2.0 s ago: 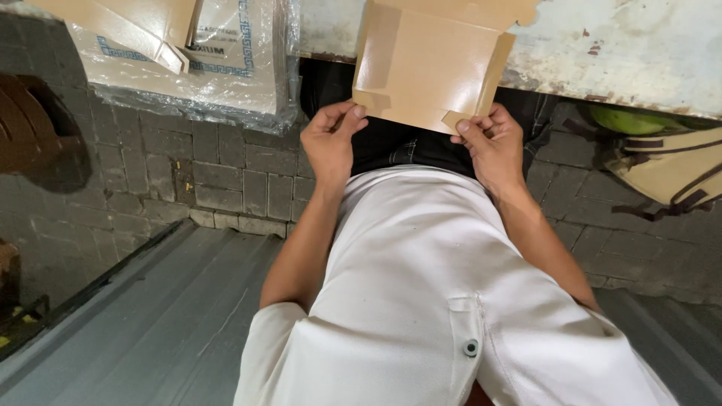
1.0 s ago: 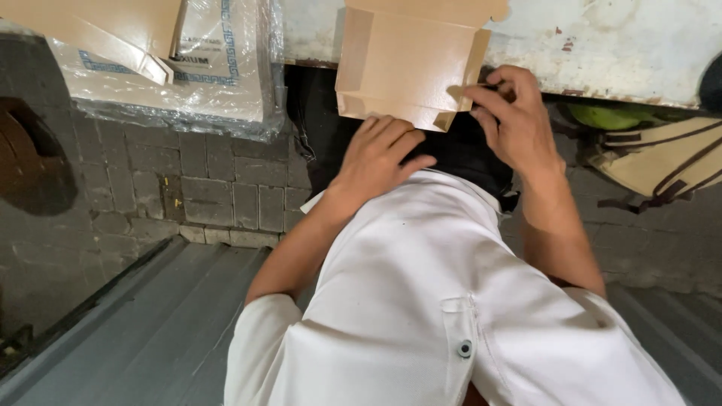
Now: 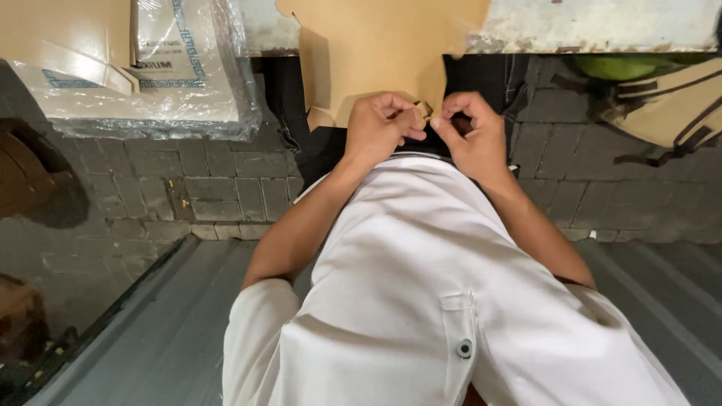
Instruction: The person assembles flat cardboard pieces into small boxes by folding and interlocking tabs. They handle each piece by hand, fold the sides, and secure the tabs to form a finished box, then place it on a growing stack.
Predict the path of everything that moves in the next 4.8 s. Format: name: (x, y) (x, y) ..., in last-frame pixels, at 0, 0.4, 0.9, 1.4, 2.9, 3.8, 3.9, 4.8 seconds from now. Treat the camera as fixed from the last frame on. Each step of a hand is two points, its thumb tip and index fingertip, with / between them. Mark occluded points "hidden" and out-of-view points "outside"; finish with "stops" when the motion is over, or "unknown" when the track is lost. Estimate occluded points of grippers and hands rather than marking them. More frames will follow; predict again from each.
brown cardboard box blank: (377, 39) (374, 42) (373, 45) (365, 41) (353, 46) (333, 64) (342, 49) (391, 15)
left hand: (411, 114)/(418, 113) (415, 116)/(422, 112) (416, 117)/(419, 116) (412, 109)/(417, 105) (415, 115)/(417, 101) (407, 113)/(404, 124) (414, 106)/(408, 118) (375, 94)/(371, 104)
right hand: (434, 116)/(446, 106) (432, 117)/(440, 112) (424, 125)/(432, 118) (413, 121)/(416, 115) (428, 112)/(430, 115) (407, 125)/(421, 116) (411, 123)/(428, 114) (463, 76)/(472, 37)

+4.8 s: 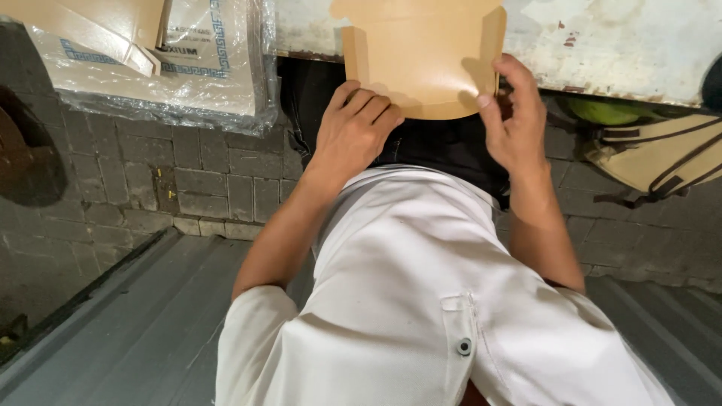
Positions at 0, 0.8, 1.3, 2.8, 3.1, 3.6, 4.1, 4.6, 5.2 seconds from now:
brown cardboard box blank: (422, 36) (434, 11) (463, 38) (518, 73) (503, 68) (511, 67) (486, 56) (482, 59) (423, 51)
left hand: (397, 107)/(392, 115) (417, 94)/(377, 78) (391, 96)/(393, 87) (422, 139)/(416, 119) (423, 134)/(418, 122) (424, 138)/(430, 139) (422, 131)/(425, 121) (419, 126)/(418, 120) (364, 110)/(352, 117)
right hand: (481, 101)/(493, 67) (485, 77)/(494, 80) (453, 135)/(496, 98) (440, 145)/(442, 139) (432, 142)/(434, 134) (433, 143)/(434, 134) (434, 132)/(428, 125) (423, 148)/(422, 123) (539, 92)/(554, 73)

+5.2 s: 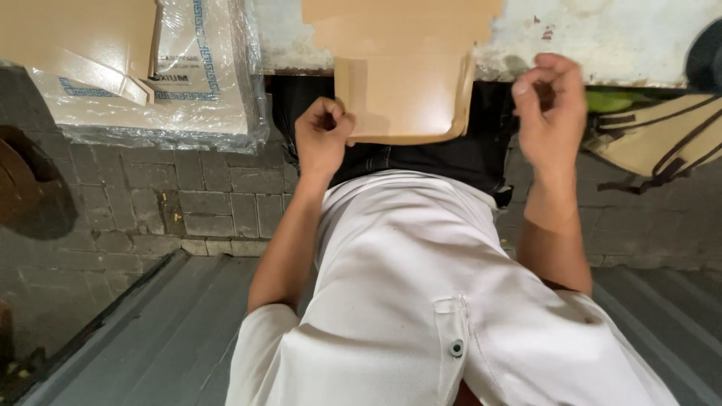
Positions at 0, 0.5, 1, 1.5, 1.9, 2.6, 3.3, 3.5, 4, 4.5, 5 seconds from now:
brown cardboard box blank: (403, 54) (379, 30) (416, 13) (414, 8) (418, 1) outside (379, 23) (378, 16) (373, 17) (375, 27) (394, 8)
left hand: (351, 117)/(339, 124) (268, 78)/(282, 67) unknown
right hand: (519, 83)/(531, 64) (454, 81)/(461, 50) (419, 86)/(416, 70) (436, 82)/(423, 44) (442, 63)/(432, 40) (424, 72)/(425, 64) outside (448, 1)/outside (422, 45)/(420, 7) (438, 46)/outside (478, 73)/(512, 32)

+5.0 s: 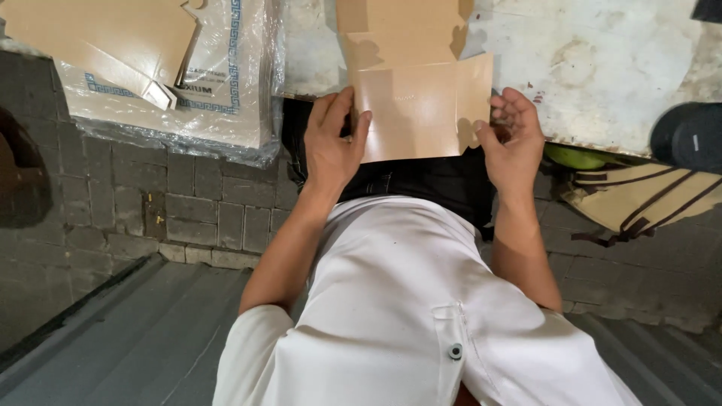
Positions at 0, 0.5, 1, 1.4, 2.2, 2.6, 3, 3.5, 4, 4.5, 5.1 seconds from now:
brown cardboard box blank: (411, 59) (404, 49) (404, 40) (405, 47) (407, 50) (409, 52) (407, 61) (403, 67) (397, 64) (400, 59) (407, 55)
left hand: (366, 114)/(352, 92) (365, 111)/(375, 88) (370, 114)/(380, 72) (371, 141)/(370, 79) (368, 134)/(362, 119) (371, 141)/(368, 125) (358, 136)/(354, 129) (360, 140)/(360, 140) (361, 137)/(362, 145) (376, 165)/(335, 114) (369, 151)/(373, 147)
right hand: (477, 123)/(508, 92) (447, 99)/(449, 75) (434, 113)/(437, 67) (458, 112)/(468, 69) (467, 130)/(482, 108) (446, 134)/(453, 117) (450, 132)/(448, 123) (452, 131)/(443, 129) (452, 127)/(443, 126) (451, 146)/(477, 115) (442, 141)/(444, 125)

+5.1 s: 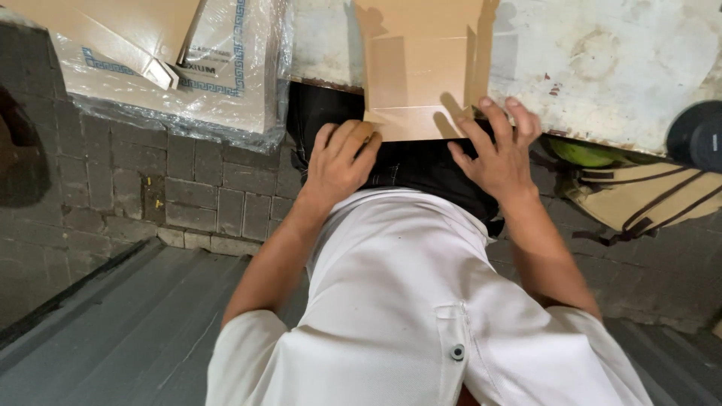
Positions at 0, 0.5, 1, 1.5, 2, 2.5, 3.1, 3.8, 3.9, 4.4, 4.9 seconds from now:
brown cardboard box blank: (423, 39) (424, 34) (423, 25) (429, 23) (434, 26) (434, 29) (430, 37) outside (438, 0) outside outside
left hand: (379, 140)/(383, 136) (383, 116)/(380, 113) (382, 84)/(362, 88) (392, 68)/(359, 56) (405, 75)/(371, 34) (361, 104)/(378, 80) (366, 123)/(367, 75) (376, 48)/(370, 55) (375, 53)/(367, 56) (379, 40)/(350, 52) (379, 34)/(355, 35)
right hand: (453, 133)/(457, 116) (467, 121)/(473, 106) (470, 81)/(488, 85) (456, 59)/(487, 40) (444, 82)/(476, 32) (467, 133)/(460, 51) (474, 122)/(470, 74) (498, 45)/outside (497, 56)/outside (479, 35)/(510, 5) (462, 37)/outside

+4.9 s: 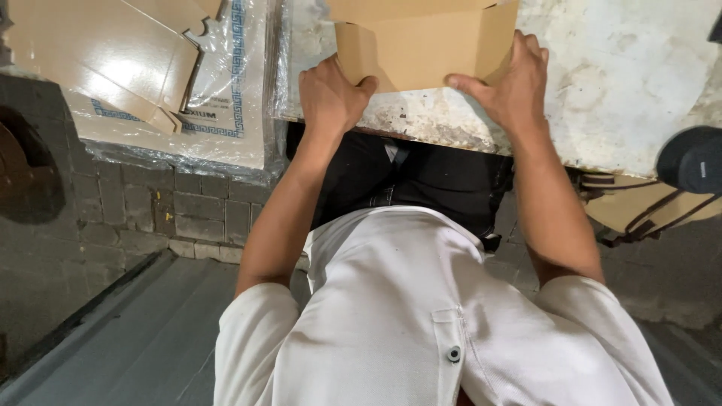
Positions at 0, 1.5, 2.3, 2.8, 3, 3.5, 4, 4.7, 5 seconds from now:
brown cardboard box blank: (423, 32) (388, 87) (356, 102) (333, 118) (332, 120) (324, 130) (345, 141) (348, 147) (348, 164)
left hand: (374, 77)/(351, 77) (310, 130)/(295, 104) (388, 150)/(392, 143) (384, 147)/(382, 150) (382, 151)/(382, 159) (379, 152)/(376, 162) (395, 165)/(392, 169) (394, 168)/(390, 168) (394, 166)/(388, 163)
right hand: (454, 77)/(501, 39) (468, 134)/(480, 119) (410, 129)/(434, 107) (405, 139)/(397, 138) (404, 144)/(395, 140) (402, 154)/(387, 152) (416, 172)/(407, 159) (401, 162)/(406, 155) (408, 162)/(395, 156)

